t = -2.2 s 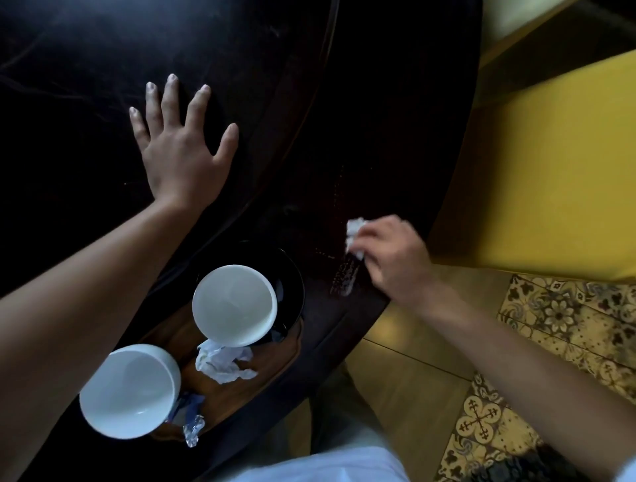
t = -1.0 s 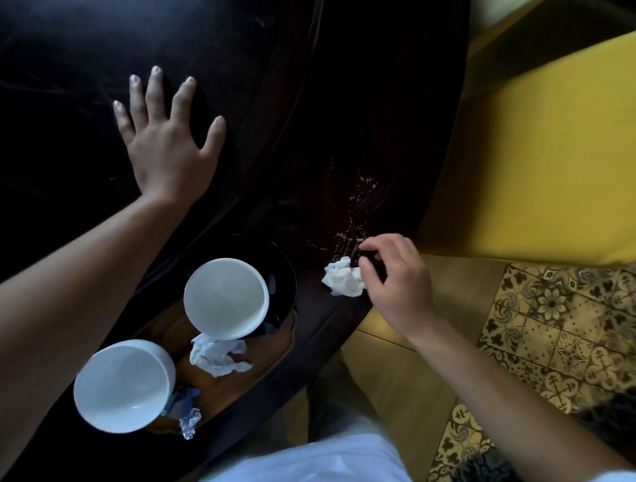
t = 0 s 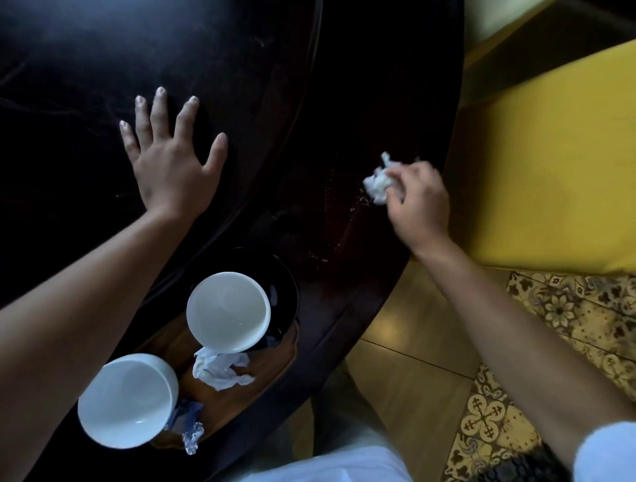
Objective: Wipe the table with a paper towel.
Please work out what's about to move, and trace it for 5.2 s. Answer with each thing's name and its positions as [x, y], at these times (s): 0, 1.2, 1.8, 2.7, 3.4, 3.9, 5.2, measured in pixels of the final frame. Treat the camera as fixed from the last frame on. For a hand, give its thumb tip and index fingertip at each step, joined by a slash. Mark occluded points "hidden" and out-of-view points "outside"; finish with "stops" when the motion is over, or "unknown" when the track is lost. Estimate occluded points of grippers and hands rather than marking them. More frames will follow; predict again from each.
crumpled white paper towel: [383, 182] [429, 132] [358, 212] [327, 175] [309, 266] [378, 162] [324, 302]
right hand: [394, 188]/[391, 175] [448, 140]/[445, 123] [370, 209]/[366, 197] [338, 176]/[328, 166] [323, 271]/[315, 259] [388, 161]/[386, 148] [335, 307]/[334, 294]

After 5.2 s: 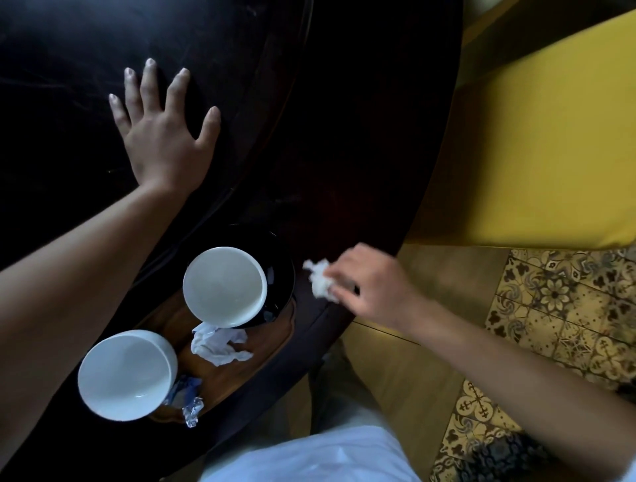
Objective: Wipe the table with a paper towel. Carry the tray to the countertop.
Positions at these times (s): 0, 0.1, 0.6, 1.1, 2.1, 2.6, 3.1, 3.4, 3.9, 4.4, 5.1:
crumpled white paper towel: [321, 279] [321, 291] [381, 182] [379, 189] [338, 270] [341, 270] [321, 317] [181, 326] [147, 320] [163, 316] [173, 316]
left hand: [212, 108]/[179, 70] [212, 109]/[180, 71] [212, 108]/[179, 70] [212, 109]/[179, 71] [199, 158]/[169, 107] [108, 182]/[77, 147] [16, 266]/outside [30, 280]/outside [45, 288]/outside [50, 286]/outside [75, 431]/[42, 415]
right hand: [332, 284]/[331, 272] [330, 300]/[329, 287] [385, 191]/[386, 178] [386, 195]/[385, 180] [346, 280]/[341, 268] [352, 278]/[346, 260] [329, 326]/[325, 311] [203, 338]/[196, 320] [156, 319]/[158, 313] [167, 315]/[177, 310] [310, 293]/[308, 276]

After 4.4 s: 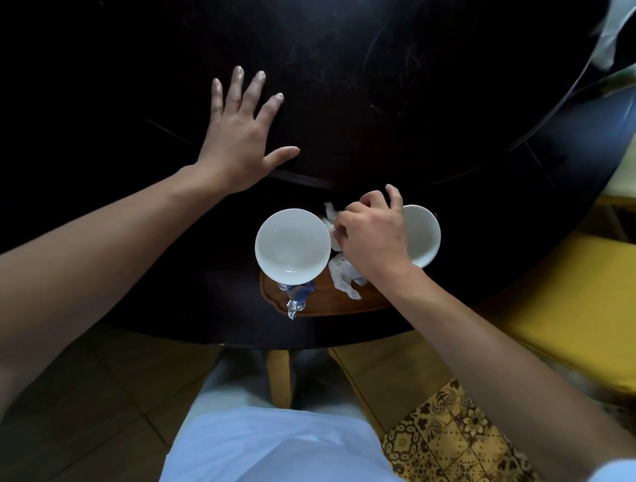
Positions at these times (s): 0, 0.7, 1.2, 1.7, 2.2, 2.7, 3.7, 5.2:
crumpled white paper towel: [332, 225] [340, 231] [340, 231] [339, 233] [342, 240] [364, 258] outside hidden
wooden tray with dishes: [338, 268] [338, 268] [339, 268] [338, 269] [340, 278] [360, 345] outside outside
left hand: [295, 146]/[273, 90] [234, 258]/[210, 228] [275, 285]/[251, 260] [260, 289]/[250, 261] [264, 300]/[255, 261] outside/[166, 331] outside outside
right hand: [341, 227]/[345, 228] [452, 284]/[454, 272] [397, 289]/[412, 272] [396, 291]/[405, 271] [404, 304]/[416, 278] [491, 364]/[510, 304] outside outside

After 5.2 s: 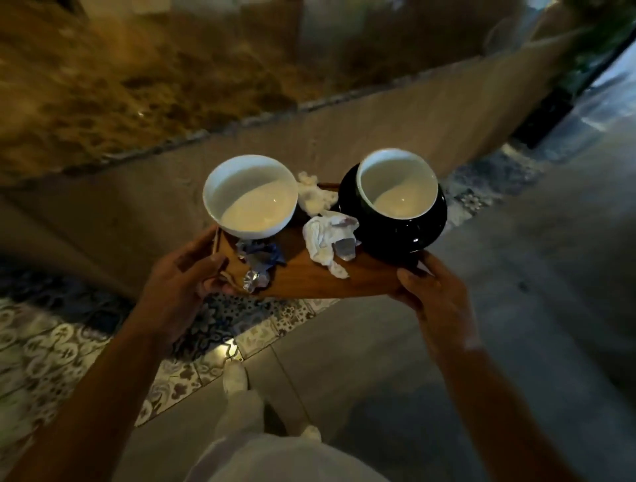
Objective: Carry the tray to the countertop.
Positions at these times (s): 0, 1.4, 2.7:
crumpled white paper towel: [314, 196] [138, 39] [134, 54]
wooden tray with dishes: [318, 245] [159, 77] [150, 86]
left hand: [224, 259]/[230, 230] [98, 93]/[86, 79] [96, 96]/[93, 83]
right hand: [399, 273]/[406, 247] [211, 78]/[221, 69] [199, 88]/[213, 82]

